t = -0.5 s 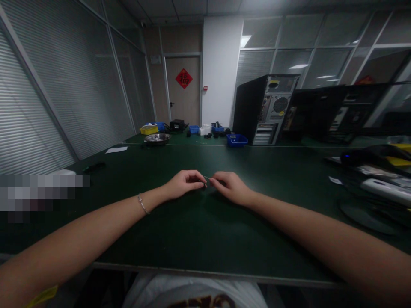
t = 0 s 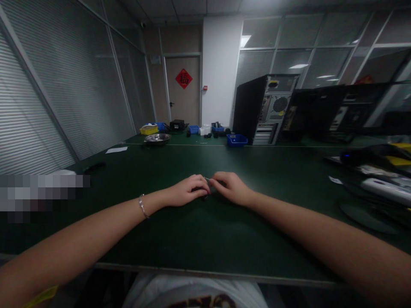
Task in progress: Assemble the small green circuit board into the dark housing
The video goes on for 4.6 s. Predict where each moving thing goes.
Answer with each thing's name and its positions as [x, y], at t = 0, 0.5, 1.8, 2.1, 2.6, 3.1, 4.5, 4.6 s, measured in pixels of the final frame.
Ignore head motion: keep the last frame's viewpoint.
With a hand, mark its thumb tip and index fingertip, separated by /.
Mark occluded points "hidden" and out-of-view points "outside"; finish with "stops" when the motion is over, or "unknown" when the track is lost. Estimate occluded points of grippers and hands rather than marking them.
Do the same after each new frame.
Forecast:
small green circuit board with dark housing: [203, 187] [201, 189] [204, 181] [204, 182] [205, 182] [205, 184] [202, 177] [202, 177]
left hand: [207, 193]/[212, 195] [207, 201]/[207, 191] [206, 193]/[210, 178] [206, 192]/[209, 178] [207, 192]/[210, 178] [205, 188]/[211, 177] [201, 179]/[208, 172] [201, 178]/[207, 172]
right hand: [212, 183]/[212, 189] [211, 190]/[208, 187] [211, 186]/[209, 178] [210, 188]/[208, 180] [210, 188]/[208, 180] [208, 194]/[204, 183] [212, 182]/[210, 183] [212, 183]/[210, 185]

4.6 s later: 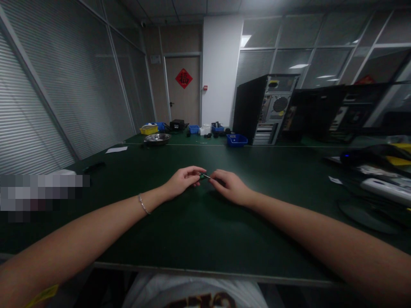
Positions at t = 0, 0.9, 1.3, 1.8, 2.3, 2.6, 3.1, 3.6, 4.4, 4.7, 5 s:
left hand: [200, 177]/[206, 171] [202, 179]/[208, 174] [203, 180]/[208, 176] [202, 180]/[207, 173] [203, 182]/[208, 175] [203, 183]/[208, 177] [201, 179]/[205, 175] [202, 179]/[204, 172] [203, 180]/[208, 175] [204, 183]/[209, 178] [204, 184]/[209, 179]

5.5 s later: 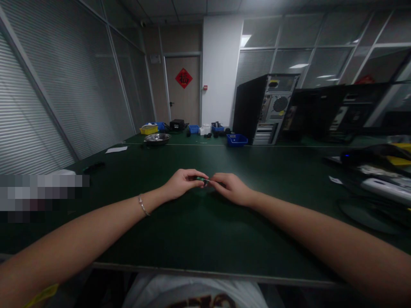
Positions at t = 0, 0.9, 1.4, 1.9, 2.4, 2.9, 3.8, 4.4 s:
left hand: [204, 185]/[209, 179] [204, 181]/[208, 174] [203, 181]/[208, 175] [204, 181]/[207, 173] [201, 174]/[204, 170] [206, 190]/[208, 196] [204, 188]/[207, 179] [200, 174]/[205, 170]

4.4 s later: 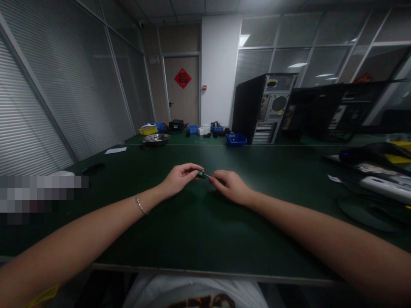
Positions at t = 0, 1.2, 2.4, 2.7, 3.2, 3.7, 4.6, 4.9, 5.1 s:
small green circuit board with dark housing: [201, 175] [200, 188] [203, 182] stops
left hand: [199, 173]/[204, 170] [202, 185]/[206, 189] [201, 190]/[207, 177] [200, 188]/[206, 177] [201, 188]/[205, 177] [202, 188]/[206, 177] [205, 190]/[208, 177] stops
right hand: [212, 181]/[211, 185] [211, 180]/[210, 185] [216, 188]/[207, 185] [209, 190]/[208, 182] [211, 191]/[207, 182] [211, 191]/[207, 182] [208, 186]/[204, 177] stops

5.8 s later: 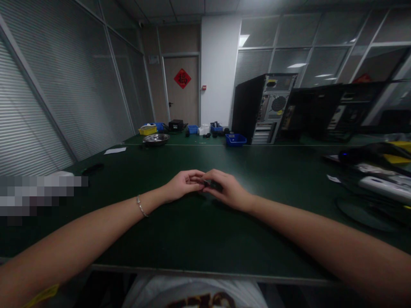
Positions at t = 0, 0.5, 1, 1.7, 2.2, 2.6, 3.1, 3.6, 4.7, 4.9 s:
small green circuit board with dark housing: [205, 183] [204, 182] [204, 182] [202, 181] [202, 179] [201, 179] [199, 177] [201, 178] stops
left hand: [205, 188]/[210, 178] [204, 186]/[206, 177] [204, 184]/[207, 175] [200, 183]/[207, 176] [201, 180]/[207, 174] [203, 184]/[208, 176] [201, 181]/[206, 176] [201, 183]/[207, 177] stops
right hand: [207, 192]/[201, 183] [209, 190]/[200, 180] [210, 188]/[202, 179] [208, 188]/[203, 179] [209, 182]/[209, 187] [209, 182]/[210, 188] [209, 181]/[212, 189] [210, 182]/[213, 190] stops

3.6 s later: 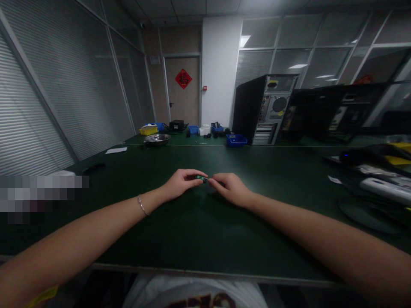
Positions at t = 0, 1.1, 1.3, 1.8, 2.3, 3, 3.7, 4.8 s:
right hand: [210, 182]/[214, 190] [210, 184]/[213, 192] [210, 185]/[212, 192] [210, 180]/[213, 188] [209, 189]/[203, 186] [211, 181]/[207, 182] stops

